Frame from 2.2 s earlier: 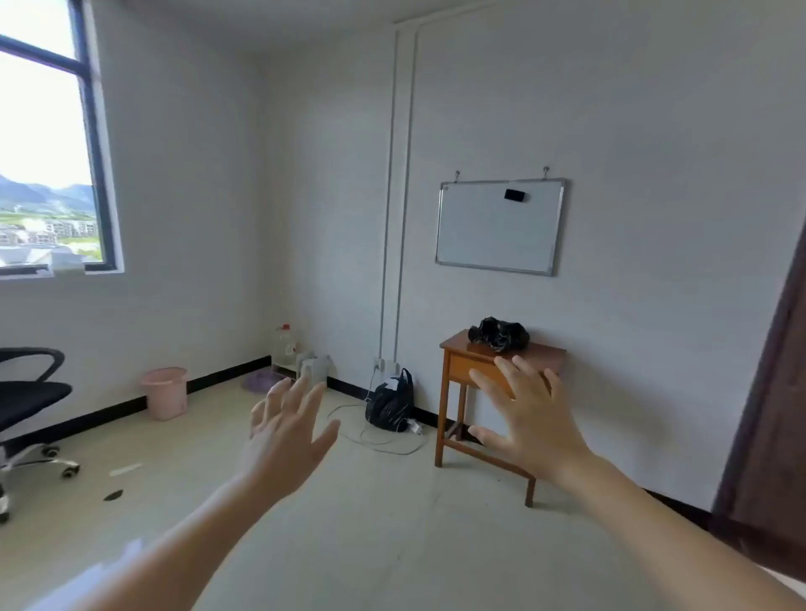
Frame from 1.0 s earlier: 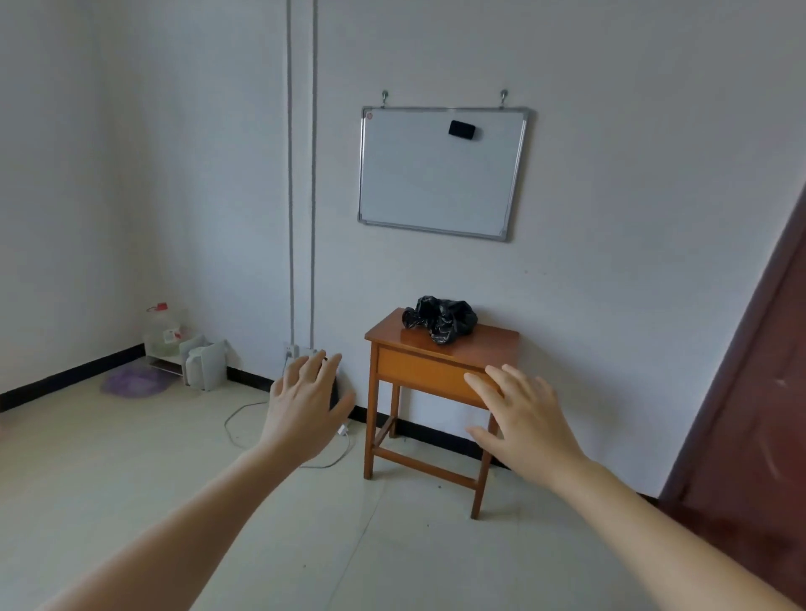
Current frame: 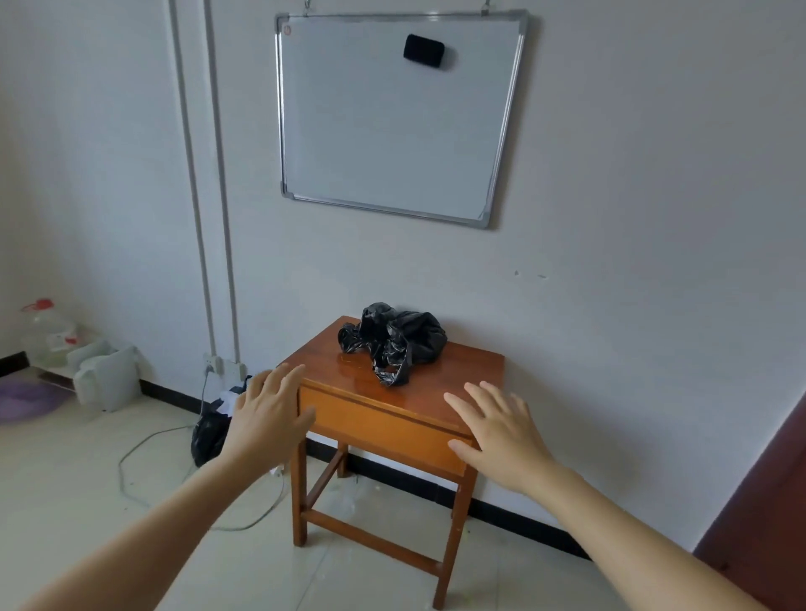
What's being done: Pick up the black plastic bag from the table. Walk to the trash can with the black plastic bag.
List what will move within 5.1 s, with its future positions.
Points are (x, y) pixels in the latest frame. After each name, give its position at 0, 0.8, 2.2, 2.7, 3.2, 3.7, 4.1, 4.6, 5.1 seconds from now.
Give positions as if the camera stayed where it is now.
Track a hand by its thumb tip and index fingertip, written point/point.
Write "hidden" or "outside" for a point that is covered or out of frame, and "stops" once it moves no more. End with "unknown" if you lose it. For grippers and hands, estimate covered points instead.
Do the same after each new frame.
black plastic bag: (397, 338) (397, 338) (400, 351) (357, 366) (307, 484) outside outside outside outside
left hand: (312, 400)/(302, 359) (420, 312)/(411, 297) (387, 373)/(387, 353) (351, 378)/(348, 366) (293, 521)/(300, 491) outside outside outside outside
right hand: (447, 435)/(444, 386) (482, 331)/(480, 325) (426, 360)/(412, 342) (394, 349)/(385, 343) (323, 428)/(316, 431) (121, 571)/(114, 579) outside outside outside

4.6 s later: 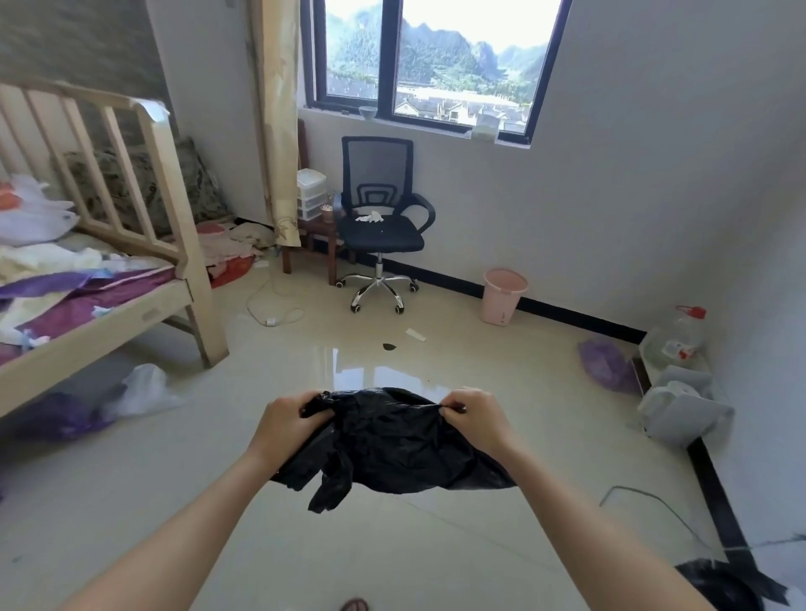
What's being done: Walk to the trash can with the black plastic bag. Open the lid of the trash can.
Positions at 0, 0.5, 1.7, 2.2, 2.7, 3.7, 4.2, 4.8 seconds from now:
black plastic bag: (390, 441) (477, 320) (499, 221) (524, 212) (523, 210) (527, 237) (506, 288) (507, 292)
left hand: (330, 412)/(336, 406) (440, 307)/(442, 305) (480, 230)/(481, 230) (502, 220)/(504, 220) (502, 222)/(505, 224) (490, 238)/(488, 240) (475, 309)/(480, 304) (493, 308)/(490, 296)
right hand: (444, 408)/(440, 413) (514, 327)/(511, 330) (522, 244)/(519, 242) (540, 230)/(537, 234) (539, 230)/(537, 234) (538, 254)/(538, 257) (515, 305)/(514, 306) (508, 302)/(510, 307)

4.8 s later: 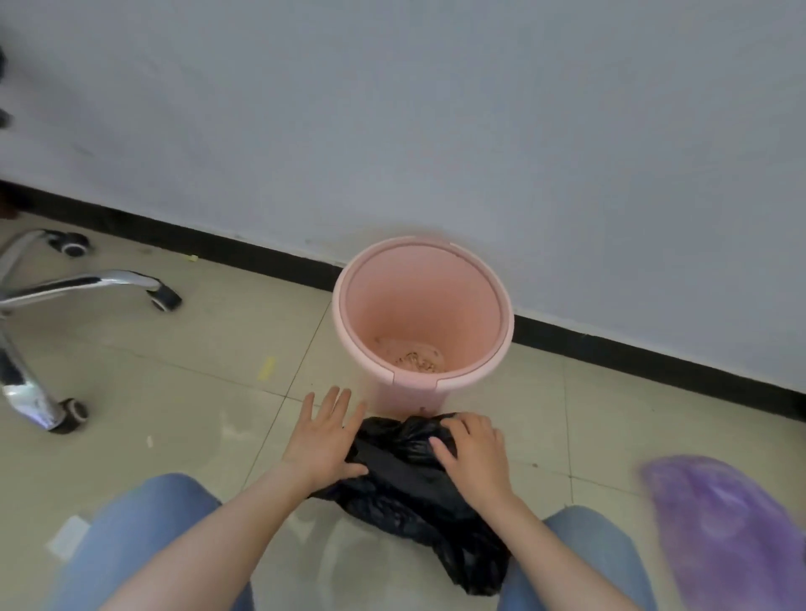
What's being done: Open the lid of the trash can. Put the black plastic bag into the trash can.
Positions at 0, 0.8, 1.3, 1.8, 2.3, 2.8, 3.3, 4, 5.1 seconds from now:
black plastic bag: (409, 485) (391, 491) (391, 491) (391, 491) (391, 491) (391, 491) (391, 491) (480, 482) (678, 443)
pink ring lid of the trash can: (423, 311) (423, 311) (430, 293) (447, 199) (466, 166) (458, 173) stops
left hand: (368, 462)/(364, 390) (373, 401)/(369, 342) (376, 401)/(368, 339) (366, 380)/(368, 335) (369, 376)/(372, 337) (362, 402)/(356, 359) (394, 486)/(406, 437) (454, 463)/(431, 416) (613, 375)/(566, 306)
right hand: (431, 440)/(443, 440) (429, 374)/(425, 351) (442, 344)/(434, 342) (492, 152)/(499, 149) (505, 162)/(512, 128) (478, 371)/(472, 346) (397, 582)/(417, 511) (527, 527)/(549, 534) (627, 370)/(645, 338)

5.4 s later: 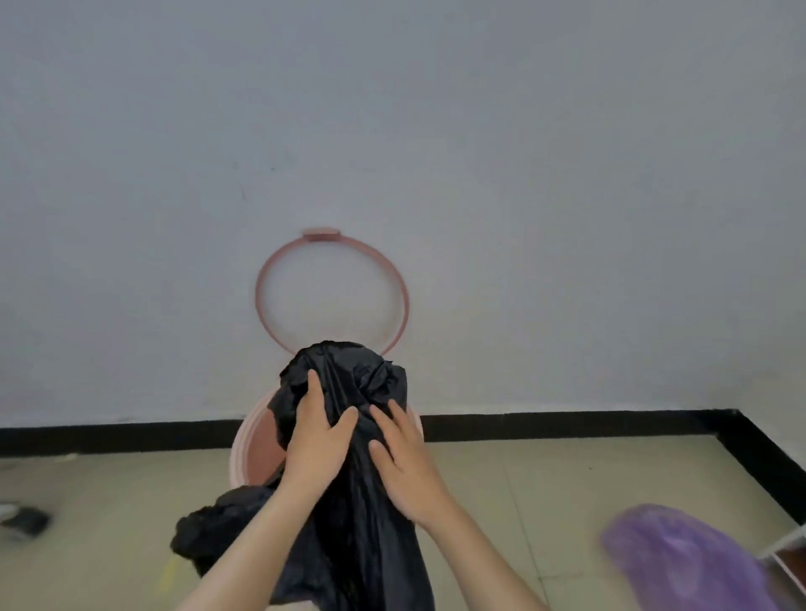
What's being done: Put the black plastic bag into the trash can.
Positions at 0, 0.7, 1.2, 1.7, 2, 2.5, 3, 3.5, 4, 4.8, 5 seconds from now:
black plastic bag: (353, 485) (317, 524) (297, 470) (265, 466) (250, 445) (261, 443) (265, 447) (267, 444) (241, 450) (283, 448) (287, 446)
left hand: (353, 400)/(308, 364) (294, 532)/(235, 463) (298, 431)/(277, 402) (286, 458)/(262, 408) (286, 461)/(279, 424) (277, 456)/(292, 456) (278, 471)/(302, 415) (263, 452)/(289, 438) (255, 559)/(242, 571) (332, 505)/(315, 486) (332, 503)/(312, 478)
right hand: (371, 432)/(372, 397) (347, 561)/(344, 483) (354, 436)/(349, 415) (381, 521)/(382, 464) (357, 483)/(351, 478) (386, 448)/(378, 449) (402, 404)/(384, 408) (405, 406)/(388, 409) (381, 504)/(372, 503) (385, 459)/(398, 436) (381, 443)/(409, 408)

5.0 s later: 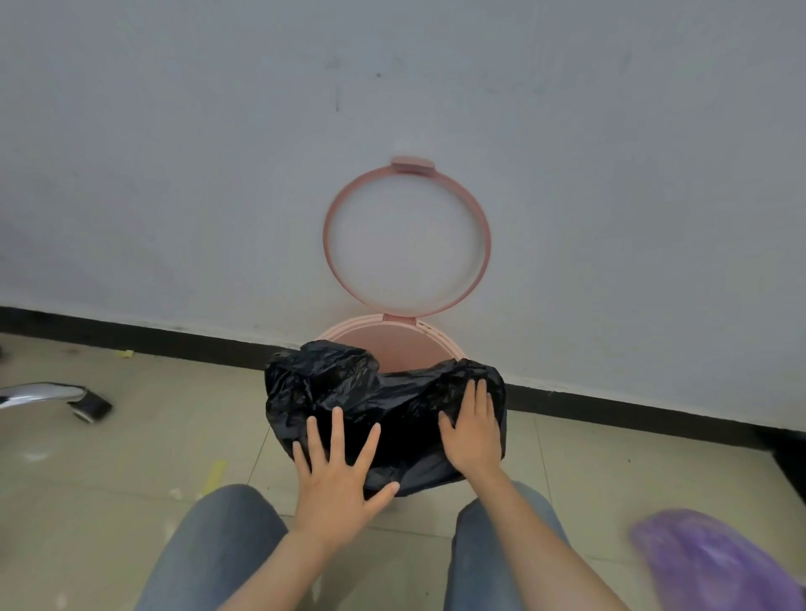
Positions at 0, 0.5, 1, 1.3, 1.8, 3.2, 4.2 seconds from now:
black plastic bag: (390, 418) (389, 413) (394, 417) (392, 415) (385, 414) (379, 437) (381, 421)
left hand: (391, 461)/(366, 429) (380, 449)/(351, 419) (328, 378)/(306, 346) (305, 364)/(288, 360) (307, 364)/(290, 346) (311, 353)/(315, 344) (302, 337)/(306, 322)
right hand: (439, 408)/(471, 377) (449, 386)/(467, 364) (434, 413)/(450, 363) (438, 401)/(454, 384) (445, 383)/(461, 363) (435, 355)/(430, 355) (461, 333)/(454, 329)

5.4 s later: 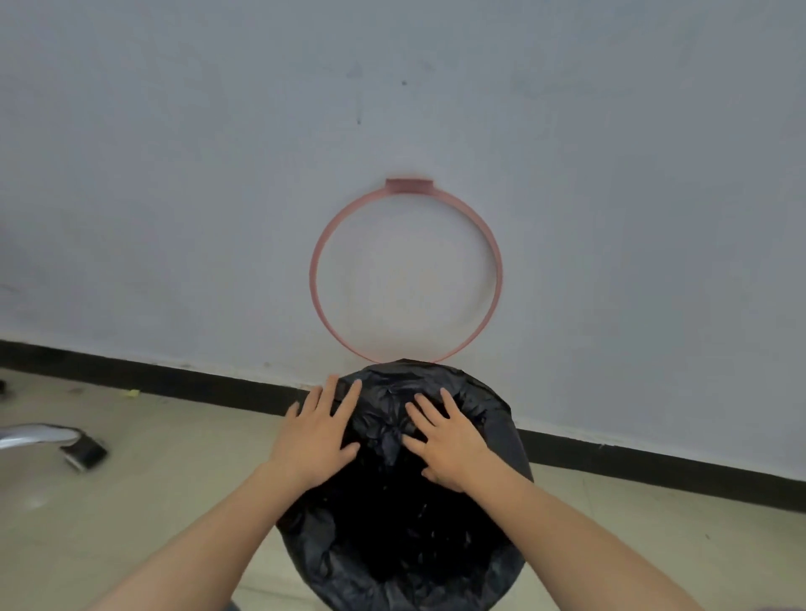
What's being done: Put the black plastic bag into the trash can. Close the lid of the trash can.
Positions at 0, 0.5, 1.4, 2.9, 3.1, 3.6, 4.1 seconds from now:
black plastic bag: (401, 489) (407, 493) (415, 494) (424, 490) stops
left hand: (359, 439)/(356, 376) (356, 424)/(345, 375) (344, 407)/(331, 383) (360, 464)/(328, 402) (364, 467)/(334, 401) (370, 467)/(334, 402) (371, 467)/(336, 403)
right hand: (417, 465)/(395, 427) (414, 461)/(415, 442) (478, 489)/(470, 456) (492, 422)/(502, 404) (469, 407)/(472, 382) (494, 274)/(506, 242) (443, 236)/(455, 177)

